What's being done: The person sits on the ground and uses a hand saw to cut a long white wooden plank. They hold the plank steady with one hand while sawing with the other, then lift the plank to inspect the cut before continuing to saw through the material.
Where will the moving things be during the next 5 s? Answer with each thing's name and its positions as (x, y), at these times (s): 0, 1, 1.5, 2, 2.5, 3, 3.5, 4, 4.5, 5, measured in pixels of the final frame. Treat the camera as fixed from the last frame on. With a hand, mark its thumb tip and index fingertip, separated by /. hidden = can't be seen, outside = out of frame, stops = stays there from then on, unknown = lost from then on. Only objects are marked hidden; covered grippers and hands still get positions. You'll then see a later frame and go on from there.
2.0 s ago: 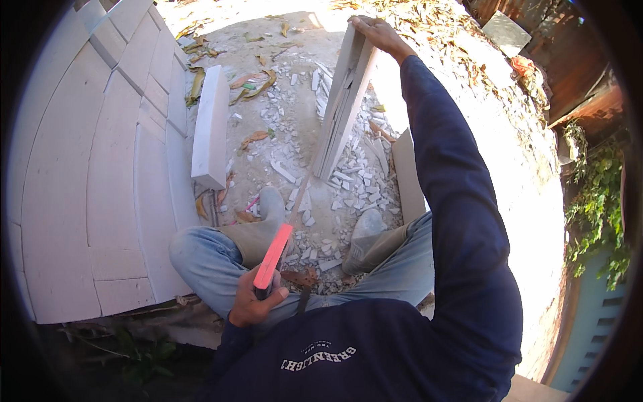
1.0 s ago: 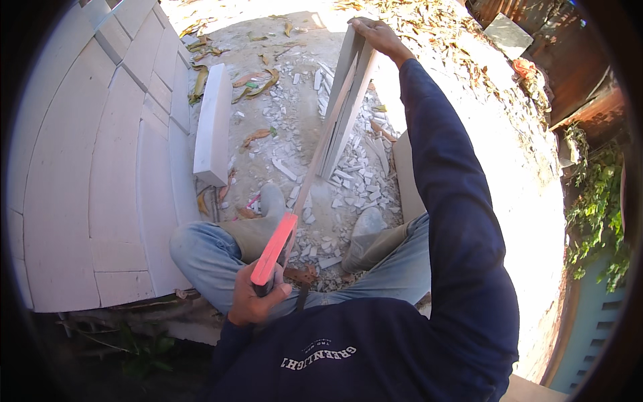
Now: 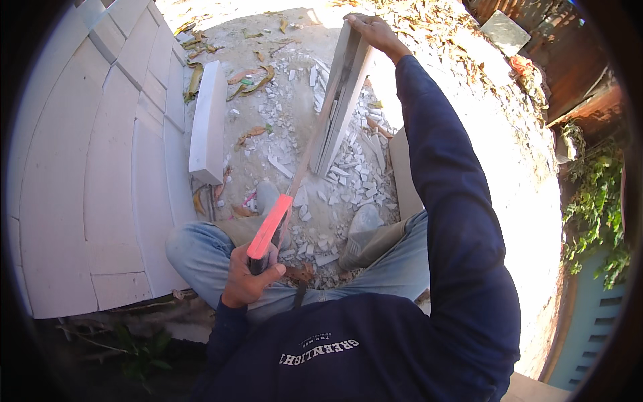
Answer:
hand saw with red and black handle: (289, 195) (278, 208) (276, 213) (285, 213) (286, 225) (281, 237) (277, 248) (281, 235) (282, 212) (287, 228)
left hand: (279, 266)/(269, 264) (271, 280)/(261, 276) (271, 286)/(261, 282) (278, 282)/(267, 279) (277, 293)/(267, 291) (271, 305)/(262, 301) (268, 309)/(261, 303) (276, 293)/(267, 286) (276, 283)/(268, 276) (281, 293)/(273, 288)

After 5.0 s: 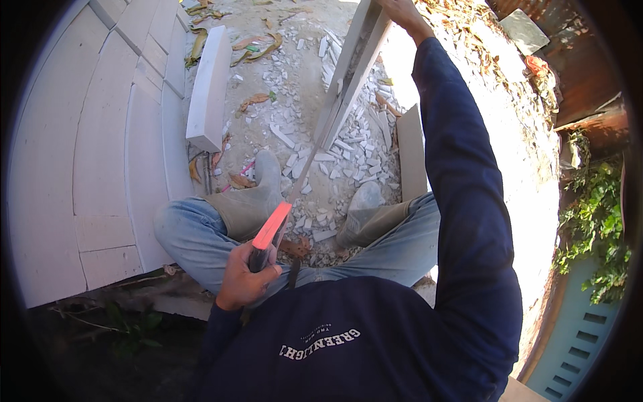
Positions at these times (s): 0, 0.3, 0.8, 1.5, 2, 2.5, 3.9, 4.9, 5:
hand saw with red and black handle: (289, 201) (292, 207) (274, 202) (278, 197) (281, 211) (279, 198) (265, 188) (271, 191) (271, 190)
left hand: (279, 271)/(270, 264) (277, 268)/(270, 262) (264, 267)/(256, 260) (264, 262)/(258, 255) (267, 276)/(260, 269) (267, 263)/(260, 257) (246, 242)/(238, 235) (255, 256)/(248, 251) (255, 256)/(248, 250)

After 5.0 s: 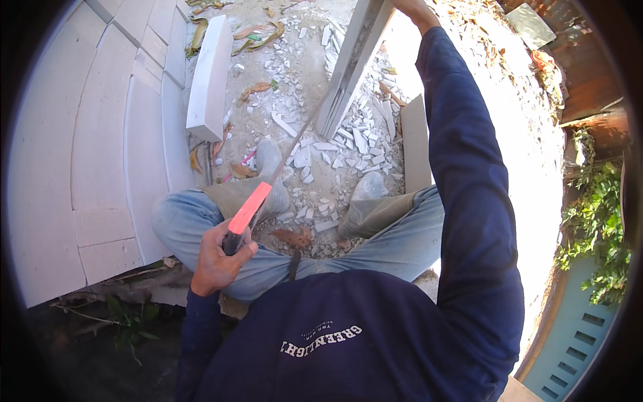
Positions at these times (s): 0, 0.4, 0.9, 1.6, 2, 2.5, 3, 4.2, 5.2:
hand saw with red and black handle: (271, 181) (279, 187) (284, 173) (285, 183) (288, 185) (285, 200) (295, 189) (290, 185) (281, 199)
left hand: (254, 248)/(247, 242) (261, 251)/(254, 247) (270, 240)/(262, 235) (272, 250)/(265, 245) (275, 250)/(267, 245) (274, 268)/(268, 263) (284, 254)/(277, 246) (284, 246)/(280, 240) (278, 253)/(271, 251)

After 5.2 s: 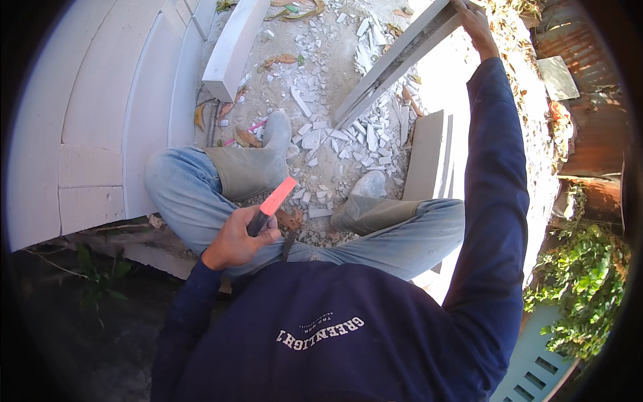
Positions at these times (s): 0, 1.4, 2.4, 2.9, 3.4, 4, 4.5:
hand saw with red and black handle: (294, 177) (292, 185) (307, 178) (311, 185) (285, 198) (269, 207) (308, 163)
left hand: (279, 233)/(271, 229) (283, 232)/(279, 230) (297, 230)/(292, 228) (300, 238)/(296, 235) (271, 259)/(266, 254) (250, 275)/(247, 270) (288, 228)/(285, 223)
right hand: outside (471, 5)/outside (467, 0)/(479, 4) (462, 3)/(482, 18) (445, 13)/(493, 29) outside outside

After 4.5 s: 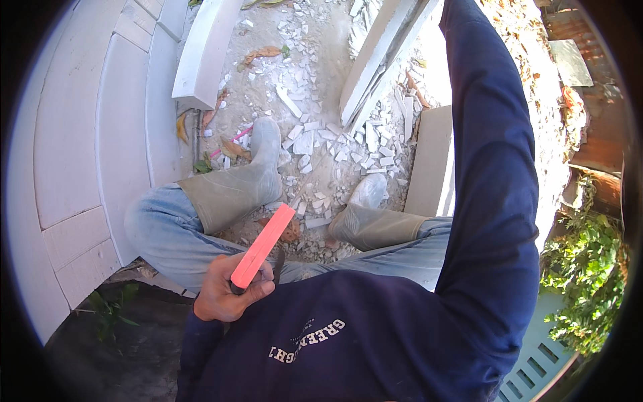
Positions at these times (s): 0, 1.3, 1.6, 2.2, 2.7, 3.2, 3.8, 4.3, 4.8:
hand saw with red and black handle: (288, 205) (301, 201) (288, 233) (299, 208) (303, 202) (293, 216) (261, 216) (208, 123) (204, 63)
sawn white plank: (386, 50) (383, 54) (380, 54) (380, 53) (379, 56) (382, 54) (399, 49) (426, 62) (420, 65)
left hand: (272, 283)/(268, 276) (293, 270)/(292, 264) (279, 294)/(276, 290) (289, 273)/(287, 268) (296, 269)/(293, 264) (281, 285)/(280, 279) (243, 286)/(241, 278) (204, 213)/(194, 200) (187, 143)/(183, 131)
right hand: outside outside outside outside outside outside outside (407, 56)/(461, 65) (390, 69)/(442, 77)

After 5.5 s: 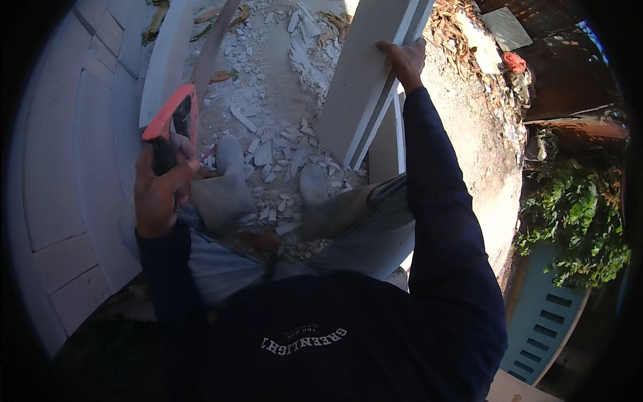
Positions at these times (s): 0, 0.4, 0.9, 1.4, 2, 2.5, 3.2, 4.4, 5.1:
hand saw with red and black handle: (196, 88) (204, 92) (206, 96) (250, 84) (324, 92) (381, 104) (383, 105) (384, 100) (384, 97)
sawn white plank: (374, 75) (396, 104) (370, 118) (369, 112) stops
thick uncut white plank: (167, 58) (167, 58) (167, 58) (167, 58) (167, 58) (173, 68) (229, 101) (260, 127) (285, 83)
left hand: (193, 162)/(189, 151) (200, 160)/(196, 151) (192, 161)/(188, 152) (252, 143)/(248, 139) (337, 142)/(330, 113) (171, 115)/(142, 111) (263, 170)/(232, 169) (262, 120)/(236, 110) (294, 92)/(270, 64)
right hand: (378, 45)/(408, 45) (404, 95)/(426, 85) (378, 133)/(398, 119) (413, 80)/(417, 77) (350, 107)/(333, 99) (402, 130)/(391, 112) (405, 132)/(389, 113) (404, 127)/(392, 110) (396, 133)/(380, 113)

